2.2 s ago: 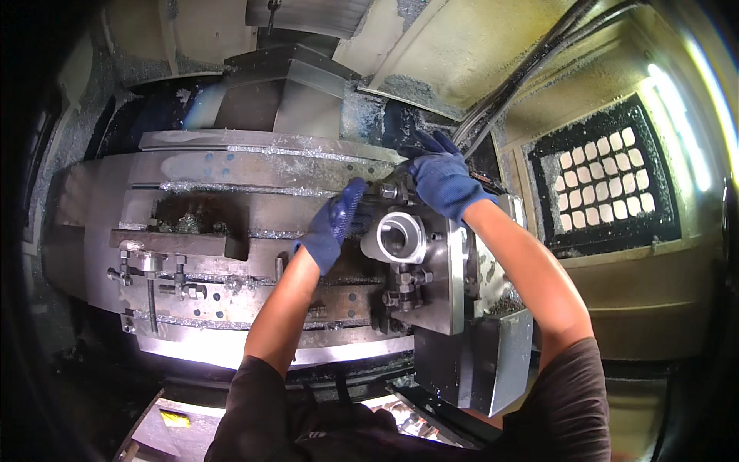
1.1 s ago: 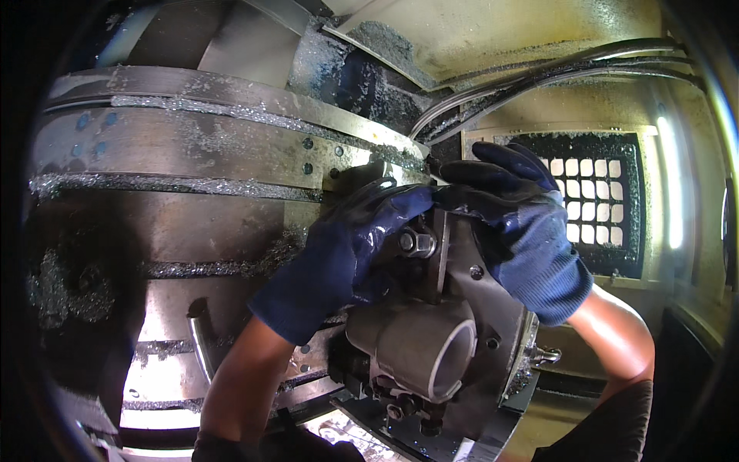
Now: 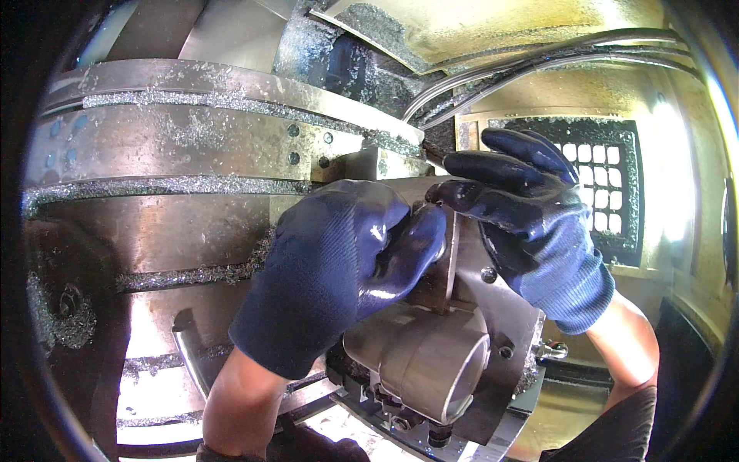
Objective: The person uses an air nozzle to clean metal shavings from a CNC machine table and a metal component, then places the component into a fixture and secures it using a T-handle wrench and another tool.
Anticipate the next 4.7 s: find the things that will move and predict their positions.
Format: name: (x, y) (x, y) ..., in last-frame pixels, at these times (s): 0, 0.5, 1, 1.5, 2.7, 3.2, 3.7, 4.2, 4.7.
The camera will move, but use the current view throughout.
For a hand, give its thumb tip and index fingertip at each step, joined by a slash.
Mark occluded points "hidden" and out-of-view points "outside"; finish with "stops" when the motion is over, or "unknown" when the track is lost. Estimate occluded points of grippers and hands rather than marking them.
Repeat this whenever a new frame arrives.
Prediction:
dark steel clamp nut: (403, 420) (403, 420) (403, 420) (403, 420) (404, 415) (402, 410) (398, 429) (409, 419) (402, 398)
left hand: (402, 247)/(404, 217) (409, 243)/(391, 216) (393, 230)/(387, 214) (410, 223)/(376, 213) (427, 392)/(399, 357) (421, 388)/(408, 345) (418, 386)/(392, 379) (409, 390)/(387, 363) (405, 368)/(383, 347)
right hand: (487, 208)/(458, 196) (466, 209)/(453, 187) (463, 207)/(451, 187) (457, 205)/(448, 183) (486, 397)/(481, 384) (439, 397)/(473, 372) (431, 388)/(468, 358) (424, 388)/(466, 357) (422, 392)/(467, 361)

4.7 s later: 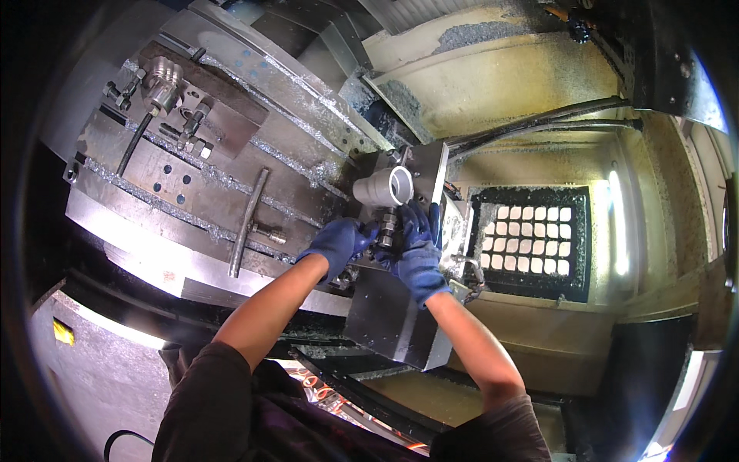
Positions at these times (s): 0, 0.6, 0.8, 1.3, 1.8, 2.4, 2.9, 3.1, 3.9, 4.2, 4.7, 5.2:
dark steel clamp nut: (368, 236) (371, 237) (370, 239) (370, 246) (362, 247) (354, 254) (367, 242) (366, 245) hidden hidden hidden hidden
left hand: (372, 236)/(362, 230) (374, 240)/(361, 238) (373, 241)/(361, 237) (363, 241)/(356, 234) (358, 239)/(352, 230) (354, 250)/(352, 241) (365, 231)/(364, 222) (399, 173)/(407, 165) (301, 193)/(312, 187) (147, 384)/(149, 379) (138, 430)/(150, 429) (115, 449)/(124, 452)
right hand: (379, 251)/(405, 206) (380, 252)/(405, 206) (380, 251)/(405, 207) (395, 238)/(416, 204) (399, 236)/(420, 204) (401, 239)/(416, 207) (408, 244)/(417, 211) (410, 242)/(420, 207) (405, 226)/(426, 197) (399, 204)/(417, 180) (370, 212)/(373, 195) (115, 344)/(113, 338)

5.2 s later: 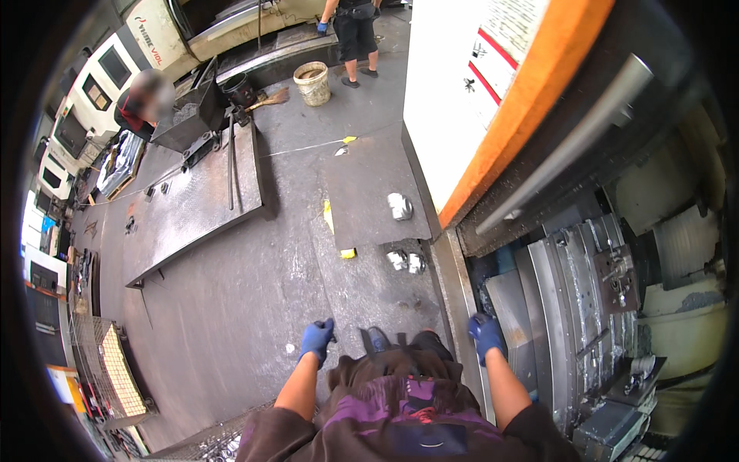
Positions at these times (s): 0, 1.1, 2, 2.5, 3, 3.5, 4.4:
cast aluminium housing with a wide bore: (400, 207) (400, 211) (368, 206) (494, 314) (565, 388) (609, 349) (589, 232)
left hand: (331, 323)/(331, 334) (311, 295)/(317, 301) (357, 201)/(378, 203) (501, 331)/(509, 306) (572, 393)/(573, 376) (613, 322)/(613, 335) (587, 215)/(595, 221)
right hand: (474, 320)/(472, 317) (404, 231)/(416, 224) (432, 266)/(443, 246) outside unknown

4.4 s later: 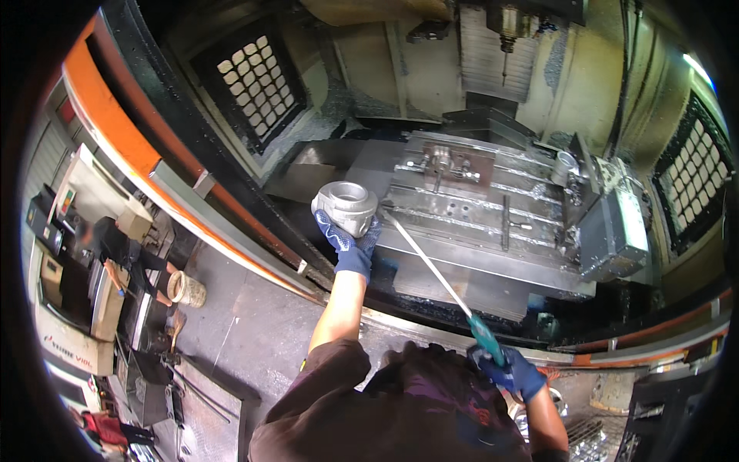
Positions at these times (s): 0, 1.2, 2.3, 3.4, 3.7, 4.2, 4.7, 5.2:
cast aluminium housing with a wide bore: (345, 208) (359, 240) (362, 268) (361, 263) (372, 262) (383, 260) (407, 251) (404, 252)
teal air gun with long nozzle: (484, 335) (493, 357) (496, 363) (492, 370) (490, 365) (476, 360) (510, 368) (604, 370)
left hand: (317, 210)/(341, 195) (333, 232)/(355, 228) (350, 256)/(362, 251) (338, 259)/(357, 250) (350, 257)/(370, 248) (354, 258)/(379, 250) (382, 250)/(396, 238) (421, 273)/(388, 226)
right hand: (481, 364)/(475, 354) (497, 386)/(497, 376) (504, 395)/(504, 383) (502, 399)/(500, 387) (499, 391)/(496, 381) (496, 380)/(497, 366) (509, 395)/(503, 392) (582, 387)/(579, 377)

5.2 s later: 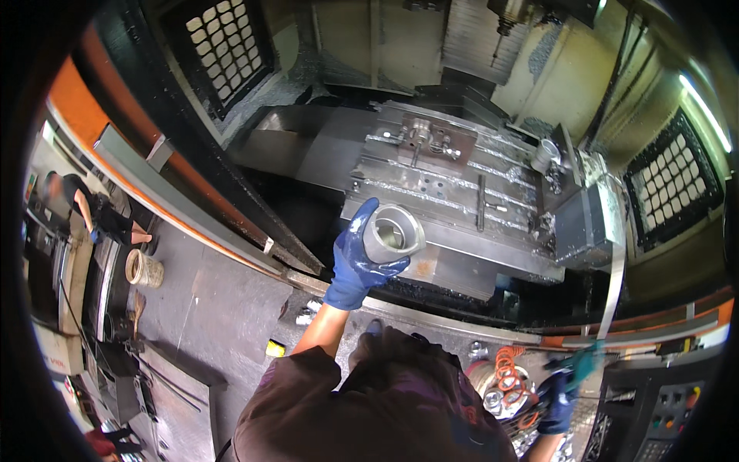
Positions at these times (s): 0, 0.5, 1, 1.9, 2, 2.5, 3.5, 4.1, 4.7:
cast aluminium housing with a wide bore: (393, 234) (390, 234) (478, 257) (408, 193) (410, 184) (415, 170) (422, 164) (423, 157) (422, 157)
teal air gun with long nozzle: (587, 360) hidden hidden (693, 273) stops
left hand: (411, 258)/(376, 204) (383, 245)/(377, 216) (497, 266)/(491, 245) (396, 177)/(415, 178) (399, 171)/(418, 171) (429, 178)/(427, 163) (419, 157)/(428, 157) (416, 160)/(421, 162) (418, 160)/(422, 163)

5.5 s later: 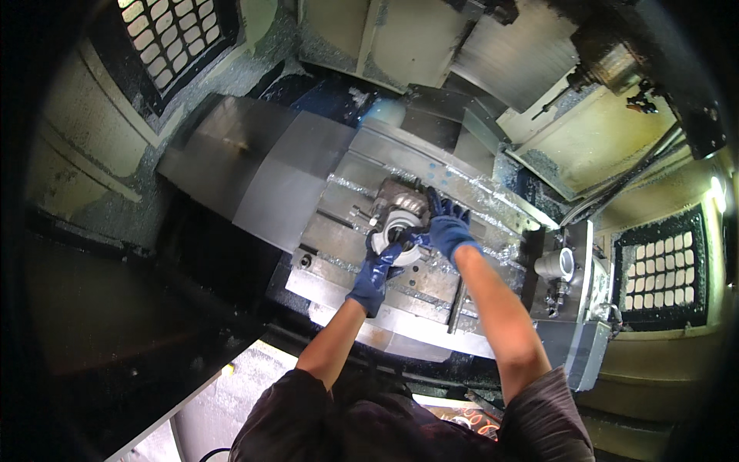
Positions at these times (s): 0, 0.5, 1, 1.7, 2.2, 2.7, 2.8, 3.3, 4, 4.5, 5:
cast aluminium housing with a wide bore: (400, 236) (404, 237) (410, 238) (413, 240) (416, 239) (420, 241) (418, 240) (412, 242) (410, 241) (411, 239) (405, 241)
left hand: (398, 246)/(386, 233) (349, 201)/(358, 204) (341, 199)/(354, 192) (354, 208)/(362, 202) (358, 205)/(367, 202) (364, 211)/(372, 208) (359, 212)/(363, 203) (347, 203)/(360, 207) (361, 211)/(369, 207) (354, 201)/(366, 198) (358, 222)/(357, 217)
right hand: (410, 232)/(431, 187) (410, 237)/(432, 189) (418, 235)/(436, 189) (420, 234)/(437, 189) (421, 235)/(440, 190) (424, 237)/(444, 189) (422, 234)/(440, 188) (419, 237)/(441, 192) (420, 238)/(433, 190) (418, 238)/(433, 191) (414, 240)/(432, 191)

